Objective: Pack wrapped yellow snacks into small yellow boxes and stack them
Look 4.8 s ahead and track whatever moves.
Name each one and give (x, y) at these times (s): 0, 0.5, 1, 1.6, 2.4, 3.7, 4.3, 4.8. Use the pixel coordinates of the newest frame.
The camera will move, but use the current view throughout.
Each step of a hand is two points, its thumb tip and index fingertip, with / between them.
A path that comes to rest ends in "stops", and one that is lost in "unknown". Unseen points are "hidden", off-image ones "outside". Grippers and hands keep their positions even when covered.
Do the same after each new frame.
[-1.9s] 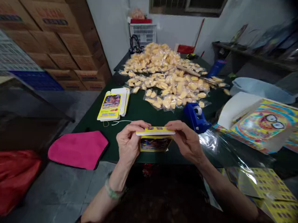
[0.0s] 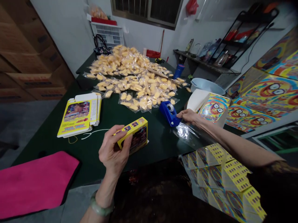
small yellow printed box: (134, 136) (135, 135) (134, 137) (134, 140) (135, 141) (124, 135) (106, 138) (103, 130)
wrapped yellow snack packet: hidden hidden hidden hidden hidden hidden (124, 97) (121, 81)
left hand: (131, 136)/(127, 134) (131, 136)/(127, 134) (134, 137)/(127, 136) (137, 140)/(129, 141) (136, 142)/(140, 134) (133, 144)/(113, 120) (113, 146)/(92, 127) (118, 133)/(93, 116)
right hand: (176, 117)/(178, 117) (179, 118)/(183, 122) unknown

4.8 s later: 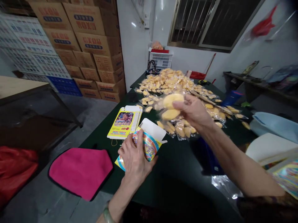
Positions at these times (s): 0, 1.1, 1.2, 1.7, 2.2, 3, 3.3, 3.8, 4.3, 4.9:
small yellow printed box: (142, 146) (133, 158) (132, 158) (138, 157) (139, 162) (148, 164) (150, 159) (160, 155) (162, 172) (168, 173)
wrapped yellow snack packet: (171, 107) (139, 143) hidden hidden hidden hidden hidden hidden hidden hidden
wrapped yellow snack packet: hidden (172, 132) (172, 132) (172, 135) (176, 139) (165, 146) (162, 142) (163, 146) (165, 167) (170, 165)
single wrapped yellow snack: hidden (162, 128) (162, 128) (161, 132) (167, 151) stops
left hand: (153, 153)/(140, 131) (144, 160)/(133, 142) (143, 161)/(131, 142) (146, 165)/(134, 144) (149, 169)/(136, 147) (162, 167)/(149, 144) (162, 162)/(151, 142) (171, 159)/(149, 141) (149, 144)/(150, 144) (154, 151)/(149, 145)
right hand: (170, 104)/(173, 102) (152, 146)/(147, 145) (163, 127)/(156, 125) (167, 134)/(168, 128) (170, 136)/(172, 129) (168, 134)/(173, 133) (169, 129)/(169, 133) (167, 150)/(172, 131) (162, 159)/(164, 155) (181, 153)/(186, 163)

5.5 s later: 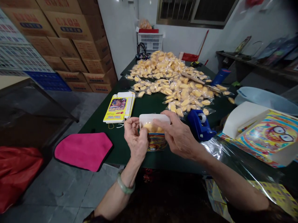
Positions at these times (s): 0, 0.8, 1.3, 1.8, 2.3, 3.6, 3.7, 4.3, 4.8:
small yellow printed box: (155, 135) (158, 137) (158, 138) (158, 140) (157, 137) (158, 136) (156, 134) (157, 130) (156, 129)
wrapped yellow snack packet: (153, 128) (159, 130) (158, 131) (158, 132) hidden hidden hidden hidden hidden
left hand: (145, 126)/(139, 121) (146, 126)/(147, 124) (159, 126)/(148, 125) (149, 131)/(151, 129) (147, 133)/(145, 135) (156, 136)/(155, 131) (154, 132)/(153, 128) (157, 130)/(154, 124) (157, 129)/(154, 125)
right hand: (167, 130)/(153, 123) (175, 128)/(170, 126) (172, 130)/(169, 133) (168, 128)/(167, 123) (174, 129)/(168, 130) (168, 137)/(165, 130) (175, 137)/(175, 126) (227, 132)/(226, 134) (209, 125)/(212, 127)

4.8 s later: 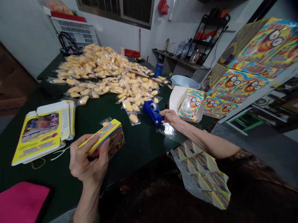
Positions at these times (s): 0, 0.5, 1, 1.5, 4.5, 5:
small yellow printed box: (40, 131) (40, 131) (40, 131) (40, 131) (48, 120) (51, 126)
left hand: (107, 140)/(100, 137) (107, 140)/(99, 138) (105, 142)/(100, 141) (107, 143)/(95, 141) (52, 128)/(16, 117) (56, 132)/(29, 117)
right hand: (159, 113)/(161, 113) (160, 119)/(163, 122) (148, 131)/(150, 137) (105, 143)/(113, 149) (122, 106)/(119, 98) (40, 115)/(48, 109)

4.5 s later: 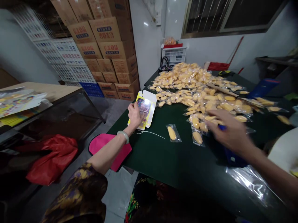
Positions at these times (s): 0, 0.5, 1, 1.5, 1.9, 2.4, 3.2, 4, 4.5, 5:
small yellow printed box: (144, 108) (145, 112) (156, 124) (184, 136) (185, 146) (183, 149) (179, 155) (178, 158) (178, 155) (176, 148)
left hand: (144, 113)/(137, 102) (146, 117)/(142, 104) (158, 150)/(166, 127) (190, 153)/(182, 146) (184, 161)/(183, 142) (176, 159)/(168, 138) (168, 144)/(168, 145) (172, 149)/(174, 150) (178, 159)/(175, 154) (175, 149)/(173, 147)
right hand: (199, 119)/(198, 110) (145, 105)/(150, 102) (160, 133)/(172, 132) (185, 142)/(194, 149) (202, 153)/(215, 141) (194, 155)/(197, 145) (199, 151)/(197, 149) (196, 156)/(189, 151) (194, 161)/(189, 154) (253, 140)/(249, 139)

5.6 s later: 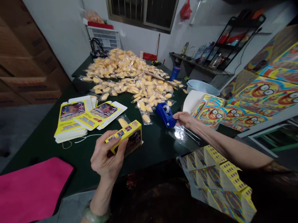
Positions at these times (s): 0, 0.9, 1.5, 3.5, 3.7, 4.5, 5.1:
small yellow printed box: (127, 139) (127, 141) (125, 140) (109, 146) (109, 141) (116, 143) (110, 143)
wrapped yellow snack packet: hidden hidden hidden (140, 107) (139, 108) (119, 108) (136, 111)
left hand: (125, 140)/(121, 140) (125, 140)/(121, 141) (126, 142)/(121, 143) (121, 154)/(98, 132) (121, 150)/(95, 130) (129, 144)/(110, 127) (123, 145)/(101, 132)
right hand: (172, 116)/(174, 116) (167, 134)/(167, 137) (129, 140)/(139, 117) (142, 111)/(139, 105) (137, 106)/(139, 102) (122, 108)/(129, 110) (136, 104)/(145, 101)

